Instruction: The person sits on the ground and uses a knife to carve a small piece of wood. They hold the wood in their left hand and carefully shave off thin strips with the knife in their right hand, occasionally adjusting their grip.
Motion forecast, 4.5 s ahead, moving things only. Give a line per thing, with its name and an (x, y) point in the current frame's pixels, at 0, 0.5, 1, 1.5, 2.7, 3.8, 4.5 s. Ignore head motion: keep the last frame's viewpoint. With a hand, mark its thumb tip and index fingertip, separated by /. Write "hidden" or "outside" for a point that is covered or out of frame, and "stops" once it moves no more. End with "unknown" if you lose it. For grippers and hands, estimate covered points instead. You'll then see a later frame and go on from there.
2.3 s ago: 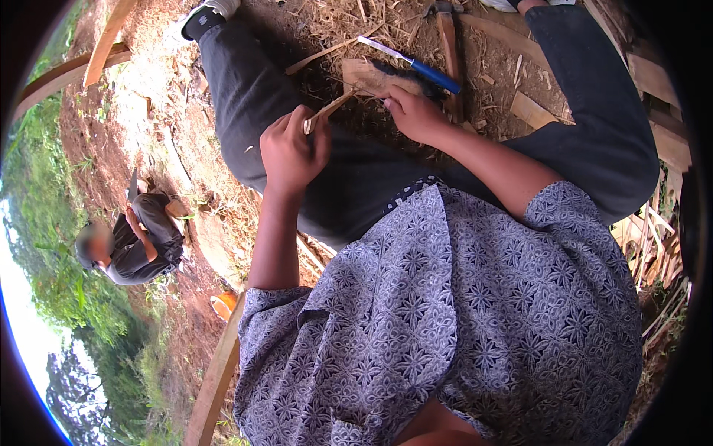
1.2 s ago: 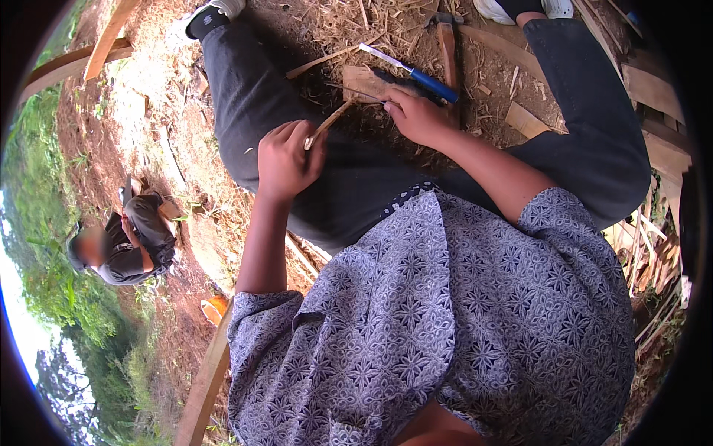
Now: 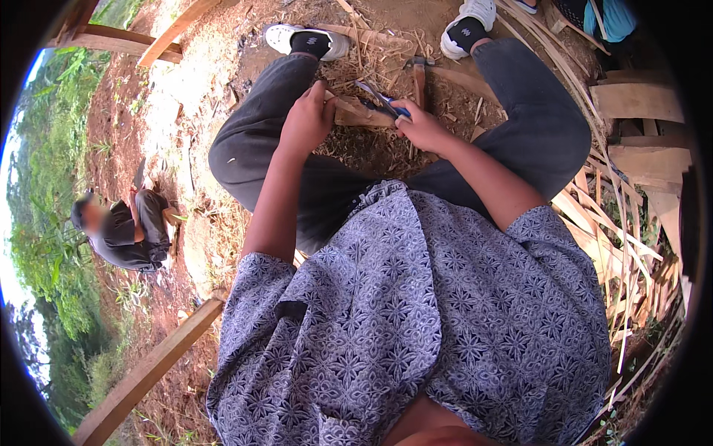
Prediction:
thin wooden strip: (340, 104) (347, 106) (342, 110) (353, 111) (347, 112) (338, 107) (347, 109)
carving knife with pale wooden handle: (394, 115) (381, 124) (371, 105) (375, 125) (381, 99) (370, 105) (377, 128)
left hand: (333, 101)/(325, 94) (347, 103)/(336, 101) (339, 107)/(332, 106) (345, 104)/(338, 102) (342, 104)/(334, 102) (331, 99)/(321, 105) (339, 99)/(329, 104)
right hand: (396, 119)/(393, 106) (380, 125)/(374, 116) (375, 118)/(368, 109) (375, 126)/(370, 116) (382, 106)/(378, 94) (373, 111)/(368, 100) (372, 127)/(367, 116)

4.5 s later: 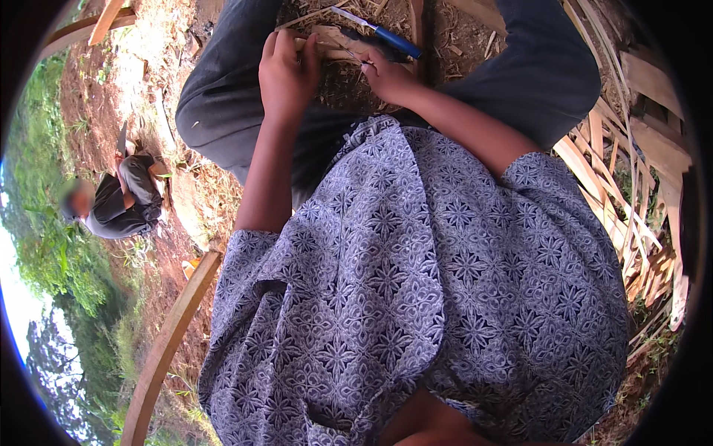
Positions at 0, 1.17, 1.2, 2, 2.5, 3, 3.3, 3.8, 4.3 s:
thin wooden strip: (323, 47) (319, 49) (320, 48) (310, 39) (314, 41) (311, 47) (299, 46) (316, 89) (326, 95)
carving knife with pale wooden handle: (365, 61) (349, 57) (360, 61) (361, 57) (359, 59) (358, 68) (343, 57) (348, 76) (346, 88)
left hand: (312, 37)/(299, 44) (309, 35)/(298, 44) (309, 35)/(298, 44) (305, 36)/(292, 45) (305, 34)/(292, 44) (302, 39)/(288, 48) (288, 40)/(276, 49) (308, 108)/(301, 98) (313, 118)/(313, 119)
right hand: (359, 61)/(353, 48) (347, 58)/(340, 42) (350, 61)/(345, 46) (365, 58)/(360, 49) (358, 59)/(355, 46) (361, 63)/(354, 60) (347, 65)/(340, 52) (352, 78)/(354, 71) (345, 95)/(349, 90)

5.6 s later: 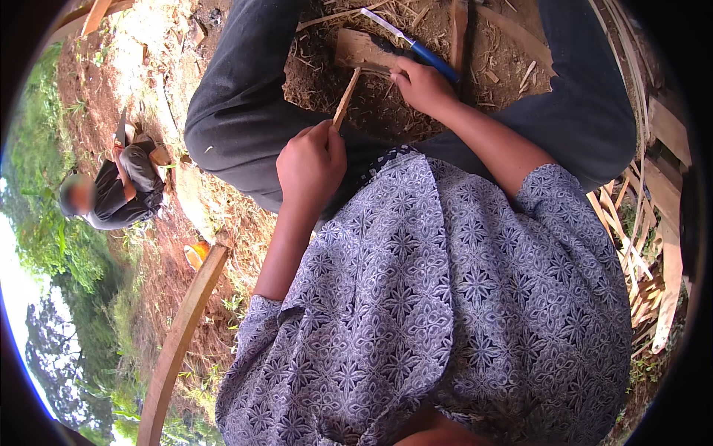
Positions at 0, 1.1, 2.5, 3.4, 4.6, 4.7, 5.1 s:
thin wooden strip: (344, 101) (342, 102) (326, 79) (327, 46) stops
carving knife with pale wooden handle: (391, 71) (377, 78) (387, 75) (365, 43) (364, 43) (357, 39) (348, 37)
left hand: (332, 126)/(331, 124) (333, 130)/(332, 134) (323, 88)/(314, 87) (311, 33)/(308, 27) (311, 34)/(300, 33) stops
right hand: (383, 82)/(388, 79) (380, 87)/(384, 84) (381, 82)/(380, 65) (366, 45)/(368, 38) (367, 46)/(368, 40) (357, 40)/(362, 32) (354, 45)/(357, 36)

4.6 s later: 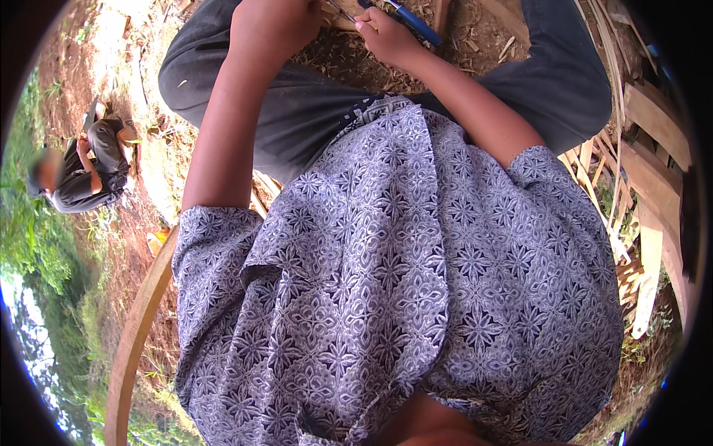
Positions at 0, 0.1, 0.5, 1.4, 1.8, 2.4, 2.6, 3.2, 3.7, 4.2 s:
thin wooden strip: (326, 13) (324, 9) (327, 11) (332, 11) (320, 16) (324, 19) (326, 15) (320, 21) (373, 15) (336, 9)
carving knife with pale wooden handle: (354, 21) (349, 15) (341, 12) (372, 35) (353, 30) (352, 28) (370, 34) (388, 14) (414, 32) (393, 6)
left hand: outside outside outside (309, 3)/(297, 1) (314, 17)/(295, 16) (308, 21)/(295, 20) (310, 19)/(292, 19) (280, 11)/(267, 17) (379, 58)/(380, 29) (338, 17)/(333, 11)
right hand: (357, 24)/(358, 19) (349, 16)/(354, 10) (346, 19)/(349, 12) (364, 33)/(367, 29) (354, 33)/(355, 29) (349, 28)/(350, 23) (361, 35)/(361, 33) (367, 25)/(364, 6) (388, 41)/(385, 24) (386, 10)/(380, 13)

